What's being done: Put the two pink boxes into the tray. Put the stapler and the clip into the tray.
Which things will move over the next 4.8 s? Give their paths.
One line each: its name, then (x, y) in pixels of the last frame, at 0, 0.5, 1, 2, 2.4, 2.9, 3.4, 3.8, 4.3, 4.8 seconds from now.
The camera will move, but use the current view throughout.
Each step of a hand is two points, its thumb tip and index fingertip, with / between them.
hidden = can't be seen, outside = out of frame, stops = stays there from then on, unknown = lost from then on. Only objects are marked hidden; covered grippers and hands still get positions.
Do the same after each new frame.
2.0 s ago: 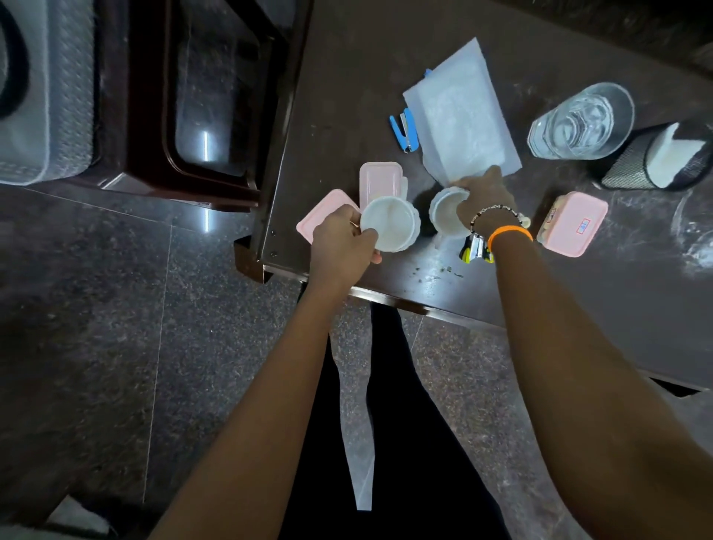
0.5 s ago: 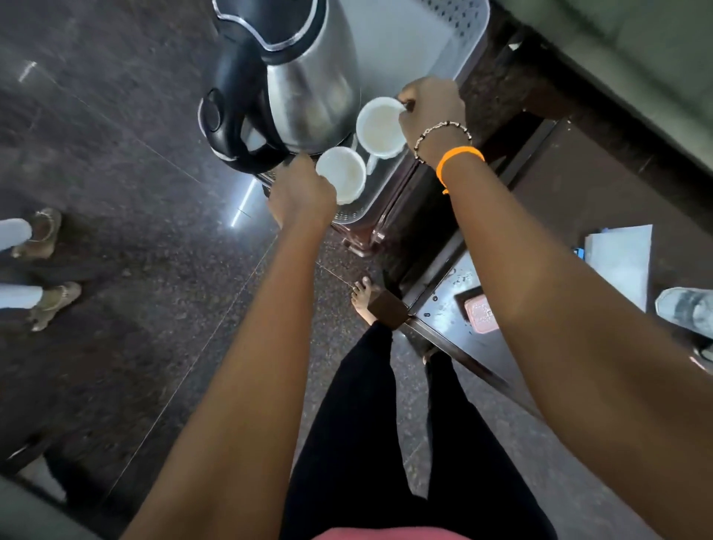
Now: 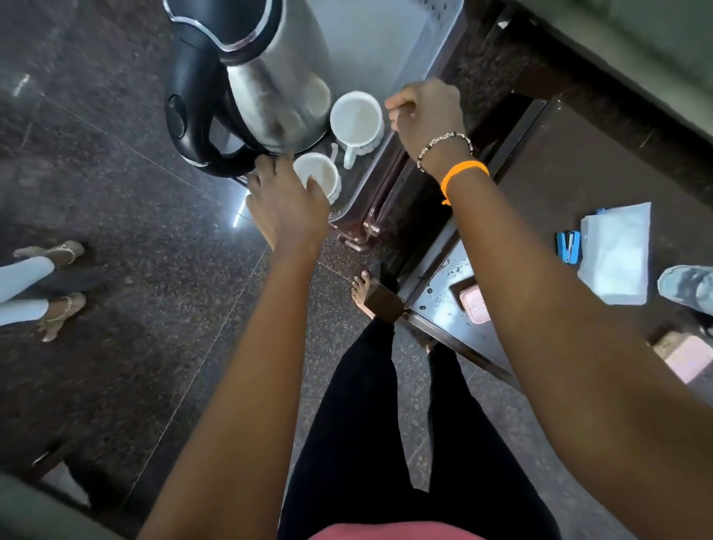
pink box with label: (476, 304) (476, 304) (491, 297) (438, 227) (389, 69) (408, 51) (409, 22) (402, 36) stops
plain pink box: hidden hidden (534, 285) (491, 229) (451, 152) (452, 102) (393, 70) (415, 75) (447, 82) hidden
grey and yellow stapler: (599, 344) (599, 344) (599, 344) (599, 344) (599, 344) (599, 344) (599, 344) (599, 344) (599, 344) (607, 330)
left hand: (306, 179)/(288, 157) (466, 293)/(473, 291) (484, 323)/(470, 285) (433, 255)/(419, 225) (375, 85)/(345, 53) (366, 58)/(358, 47) (357, 64)/(365, 50) (396, 95)/(409, 84) (540, 285)/(555, 286) (559, 286)/(573, 260)
right hand: (411, 113)/(390, 109) (540, 286)/(524, 277) (522, 291)/(551, 284) (495, 238)/(511, 209) (459, 155)/(482, 129) (453, 115)/(490, 87) (403, 65)/(400, 35) (447, 107)/(435, 96) (570, 293)/(564, 285) (600, 340)/(622, 334)

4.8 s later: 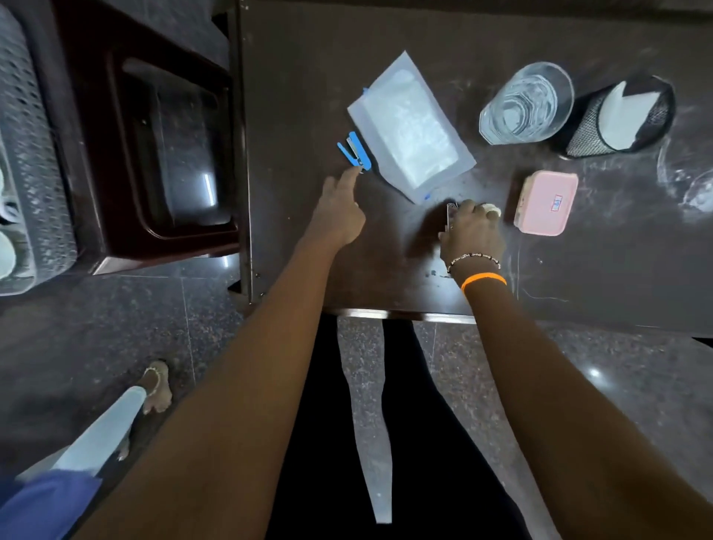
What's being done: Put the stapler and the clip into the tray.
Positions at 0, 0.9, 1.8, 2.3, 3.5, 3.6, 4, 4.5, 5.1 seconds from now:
small blue stapler: (355, 151) (351, 139) (352, 228) (378, 222) outside outside outside outside outside
grey and yellow stapler: (451, 216) (431, 199) (418, 201) (427, 204) outside outside outside outside outside
left hand: (348, 206)/(358, 166) (365, 145)/(328, 131) (359, 240)/(348, 225) (386, 233)/(374, 214) outside outside outside outside (12, 128)/(20, 108)
right hand: (446, 231)/(469, 211) (430, 209)/(442, 189) (416, 212)/(427, 194) (428, 211)/(430, 199) outside outside outside outside (63, 70)/(61, 67)

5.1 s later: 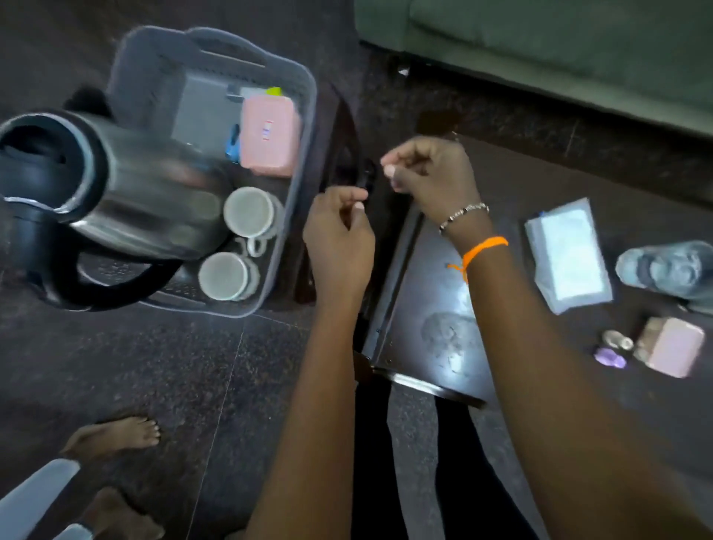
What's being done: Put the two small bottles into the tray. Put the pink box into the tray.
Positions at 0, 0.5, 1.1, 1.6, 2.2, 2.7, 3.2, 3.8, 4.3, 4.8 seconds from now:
small cream bottle: (617, 340) (617, 340) (619, 346) (541, 321) (432, 286) (260, 195) (258, 168) (242, 175) stops
small purple bottle: (609, 357) (606, 358) (602, 358) (599, 360) (475, 287) (293, 183) (277, 186) stops
left hand: (351, 206)/(361, 194) (547, 344)/(559, 346) (633, 362)/(646, 349) (615, 345)/(617, 326) (438, 298)/(441, 286) (234, 215)/(229, 202) (248, 195)/(228, 166) (414, 286)/(427, 277) (600, 366)/(616, 370) (627, 363)/(640, 369)
right hand: (391, 173)/(385, 169) (593, 353)/(584, 347) (626, 368)/(632, 366) (625, 371)/(620, 360) (500, 293)/(494, 290) (292, 198)/(282, 185) (297, 198)/(277, 176) (446, 286)/(430, 274) (655, 374)/(647, 365) (653, 356)/(678, 371)

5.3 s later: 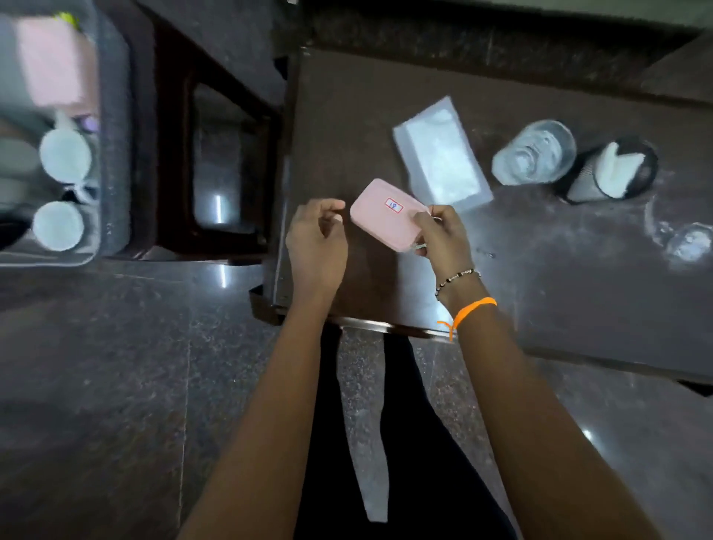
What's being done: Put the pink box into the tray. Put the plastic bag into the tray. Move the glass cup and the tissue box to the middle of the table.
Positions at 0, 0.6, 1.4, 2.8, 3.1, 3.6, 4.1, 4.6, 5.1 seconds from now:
pink box with label: (389, 214) outside outside outside outside outside hidden hidden hidden
white plastic bag: (442, 156) (442, 156) (442, 156) (338, 221) (215, 183) (27, 36) (1, 40) outside outside
left hand: (332, 220)/(343, 206) (12, 168)/(8, 144) (58, 139)/(60, 120) (317, 194)/(330, 196) (177, 186)/(186, 175) outside (20, 140)/outside (33, 149)/(8, 130) (97, 149)/(93, 127)
right hand: (412, 214)/(422, 218) outside outside (350, 216)/(343, 210) (258, 191)/(264, 181) (68, 61)/(82, 13) (15, 57)/outside (11, 84)/(2, 39) (117, 105)/(109, 107)

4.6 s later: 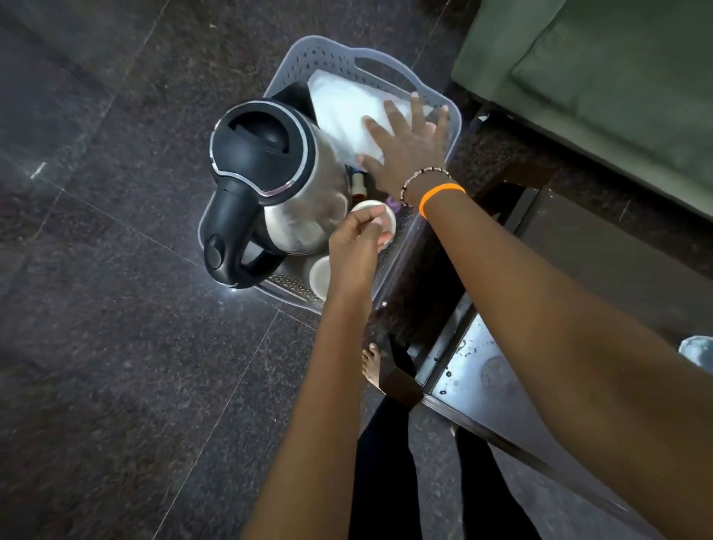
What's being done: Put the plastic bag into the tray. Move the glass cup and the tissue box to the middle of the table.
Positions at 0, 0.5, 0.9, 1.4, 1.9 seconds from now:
left hand: (383, 224)/(389, 211) (461, 257)/(475, 242) (625, 376)/(654, 375) outside outside
right hand: (362, 155)/(368, 118) (495, 229)/(478, 224) (667, 404)/(649, 392) outside outside

